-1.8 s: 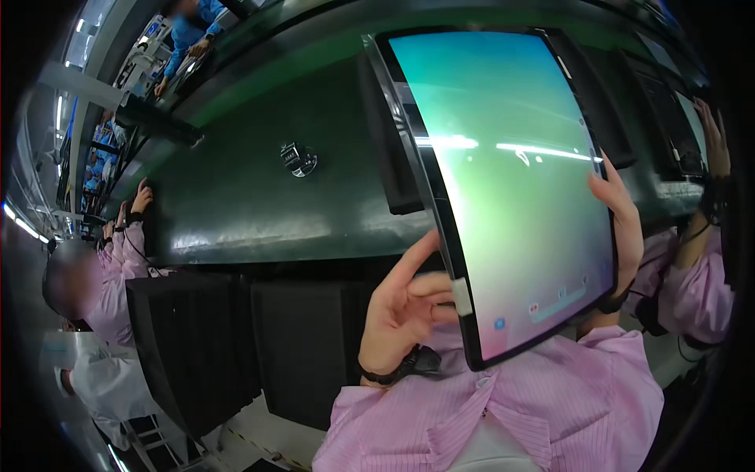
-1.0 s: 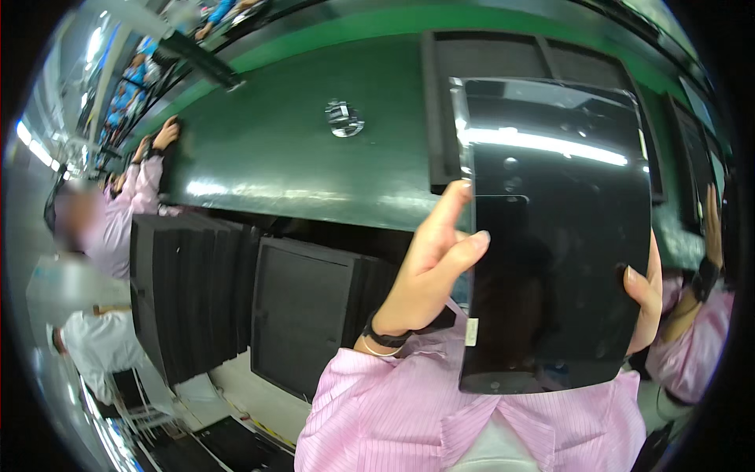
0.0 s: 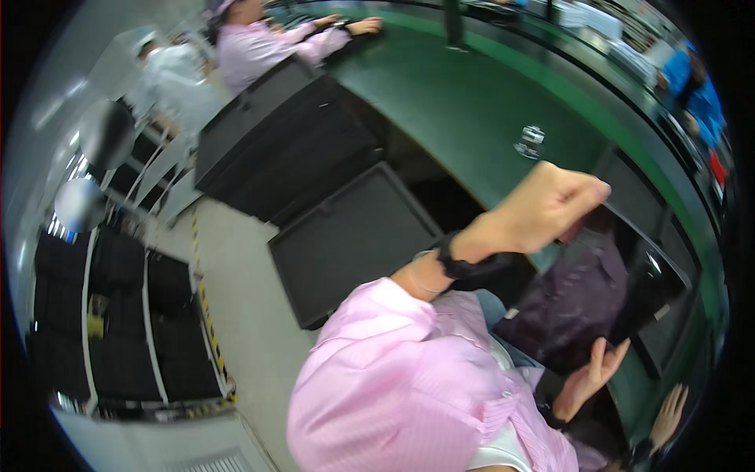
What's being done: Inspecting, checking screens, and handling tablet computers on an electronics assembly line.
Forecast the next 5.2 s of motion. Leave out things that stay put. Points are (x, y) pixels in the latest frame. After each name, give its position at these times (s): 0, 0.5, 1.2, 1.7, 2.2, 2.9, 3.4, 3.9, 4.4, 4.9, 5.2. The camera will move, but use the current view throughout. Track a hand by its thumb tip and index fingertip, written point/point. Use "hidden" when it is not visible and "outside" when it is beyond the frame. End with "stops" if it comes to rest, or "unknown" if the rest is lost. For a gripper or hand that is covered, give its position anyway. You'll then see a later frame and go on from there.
gray tablet with loose clear film: (596, 289) (579, 306) (593, 306) (620, 298) (614, 283) (628, 331) (595, 388) (597, 372) (614, 372) (642, 311) (574, 275)
left hand: (599, 193)/(586, 218) (632, 214)/(636, 125) (629, 370)/(679, 345) (649, 345)/(714, 295) (625, 165)/(623, 162) (667, 308)/(641, 317) (599, 289)/(585, 292) (598, 269)/(574, 280) (607, 256)/(582, 270) (635, 152)/(620, 181) (631, 135)/(625, 164)
right hand: (598, 343)/(619, 333) (590, 352)/(610, 337) (597, 353)/(615, 344) (623, 345)/(641, 337) (623, 334)/(636, 330) (632, 308)/(612, 298) (698, 362)/(692, 364) (697, 364)/(691, 364) (700, 357)/(692, 359) (619, 291)/(596, 300) (580, 270)/(557, 268)

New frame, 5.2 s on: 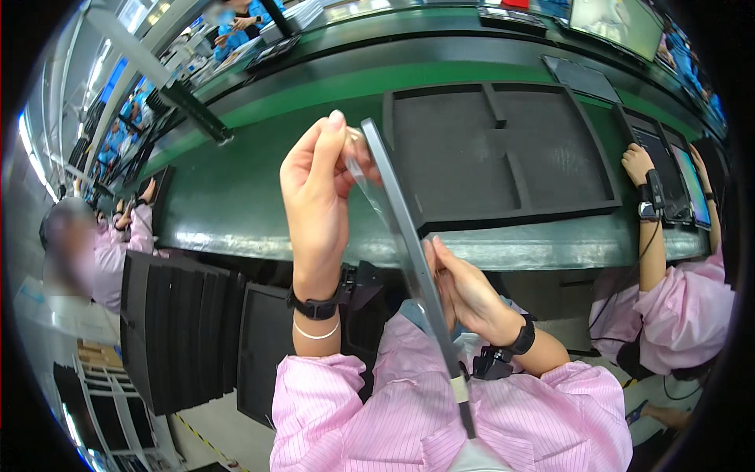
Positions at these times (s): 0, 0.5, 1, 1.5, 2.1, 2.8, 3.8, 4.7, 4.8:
gray tablet with loose clear film: (419, 271) (444, 263) (416, 260) (409, 314) (399, 309) (326, 216) (313, 197) (344, 238) (348, 237)
tablet with white setup screen: (582, 79) (582, 79) (582, 79) (582, 79) (582, 79) (526, 59) (495, 54) (543, 92) (541, 124)
left hand: (332, 117)/(352, 149) (339, 104)/(356, 146) (323, 108)/(350, 148) (407, 195)/(452, 247) (343, 198)/(381, 194) (294, 255)/(273, 236) (301, 243)/(270, 234) (325, 289)/(319, 285) (341, 290)/(334, 287)
right hand: (439, 240)/(417, 258) (434, 247)/(421, 269) (458, 223)/(441, 241) (503, 276)/(504, 268) (496, 280)/(502, 269) (540, 69)/(548, 69) (528, 55)/(518, 46) (565, 120)/(566, 117) (539, 140)/(548, 132)

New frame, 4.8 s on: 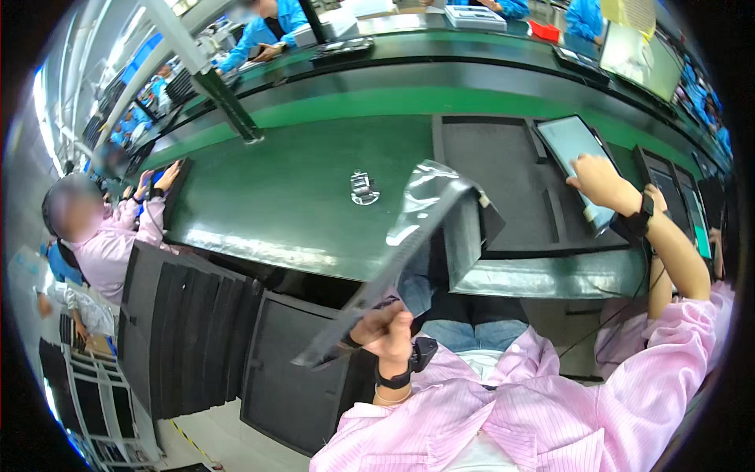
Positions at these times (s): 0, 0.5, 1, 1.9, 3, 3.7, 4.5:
gray tablet with loose clear film: (413, 260) (440, 271) (482, 317) (575, 317) (565, 280) (601, 281) (602, 271)
tablet with white setup screen: (580, 165) (598, 176) stops
left hand: (403, 312)/(393, 309) (442, 345)/(424, 324) (422, 264)/(447, 269) (603, 245)/(590, 263) (557, 441)/(540, 399) (536, 294)/(519, 310) (533, 320)/(523, 329)
right hand: (575, 179)/(583, 171) (548, 245)/(523, 235) (564, 249)/(552, 244) (541, 222)/(526, 245) (554, 275)/(519, 277) (478, 318)/(471, 328) (497, 320)/(496, 338)

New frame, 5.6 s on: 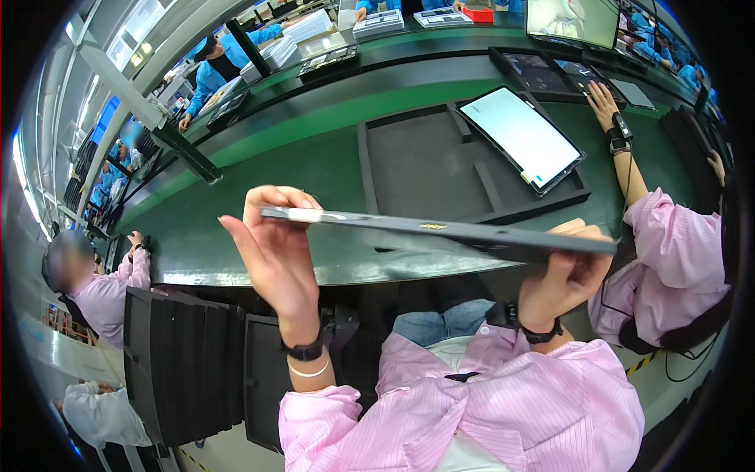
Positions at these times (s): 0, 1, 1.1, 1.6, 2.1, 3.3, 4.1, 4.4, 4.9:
gray tablet with loose clear film: (436, 234) (455, 208) (453, 208) (404, 226) (353, 258) (423, 242) (365, 301) (358, 296) (356, 292)
left hand: (226, 219)/(288, 193) (311, 204)/(296, 186) (312, 204)/(297, 185) (256, 200)/(306, 178) (211, 202)/(257, 205) (295, 132)/(328, 163) (268, 190)/(277, 192) (255, 209)/(260, 209) (263, 205)/(272, 200)
right hand: (557, 256)/(572, 239) (559, 221)/(572, 207) (553, 218)/(565, 210) (478, 260)/(520, 246) (492, 319)/(486, 303) (451, 164)/(453, 177) (409, 122)/(414, 135) (373, 131)/(385, 145) (395, 117)/(403, 134)

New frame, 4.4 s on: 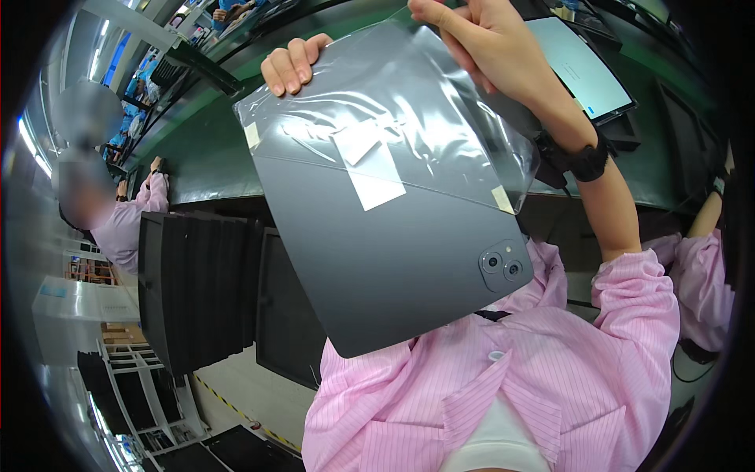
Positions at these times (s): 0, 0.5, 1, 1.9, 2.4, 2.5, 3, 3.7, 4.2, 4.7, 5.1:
gray tablet with loose clear film: (389, 195) (388, 189) (388, 190) (391, 195) (396, 182) (395, 185) (445, 259) (465, 182) (464, 151) (530, 235) (509, 191)
left hand: (274, 96)/(279, 95) (284, 92)/(295, 86) (282, 96)/(297, 95) (295, 137)/(301, 130) (308, 134)/(317, 131) (309, 136)/(318, 132) (318, 160)/(334, 167) (359, 133)/(378, 115) (357, 126)/(342, 97) (447, 216)/(448, 164) (434, 198)/(442, 163)
right hand: (420, 4)/(434, 21) outside/(456, 9) (459, 363)/(444, 338) (525, 211)/(496, 186) (548, 196)/(508, 160) (542, 203)/(504, 162) (516, 172)/(512, 140) (536, 127)/(516, 138) (547, 145)/(546, 172) (567, 250)/(584, 231) (559, 110)/(543, 110)

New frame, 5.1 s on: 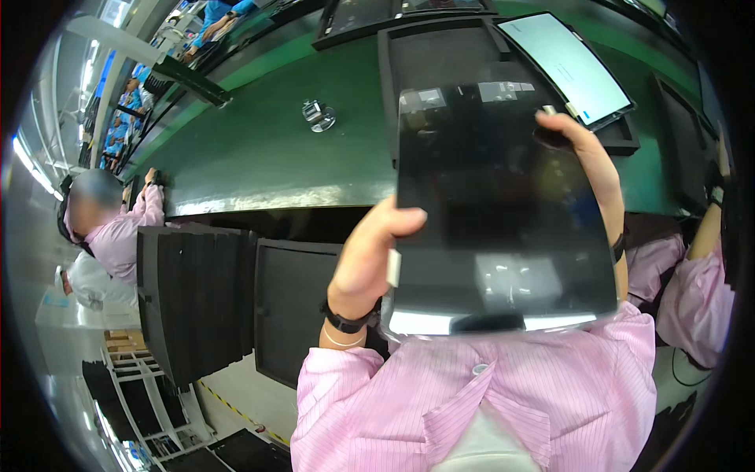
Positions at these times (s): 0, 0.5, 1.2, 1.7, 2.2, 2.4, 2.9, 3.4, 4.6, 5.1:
gray tablet with loose clear film: (495, 212) (475, 151) (508, 117) (557, 124) (524, 125) (521, 118) (518, 114) (520, 56) (457, 83) (463, 92)
left hand: (413, 226)/(424, 185) (370, 126)/(415, 128) (541, 170)/(511, 122) (595, 279)/(547, 150) (509, 228)/(499, 157) (436, 190)/(469, 156) (449, 200)/(455, 147) (558, 54)/outside (425, 144)/(402, 115) unknown
right hand: (551, 120)/(535, 120) (533, 116)/(531, 134) (533, 118)/(519, 119) (555, 119)/(546, 119) (589, 112)/(572, 100) (600, 104)/(583, 90) (596, 100)/(578, 88) (516, 146)/(543, 124) (465, 47)/(487, 32) (474, 42)/(482, 27)

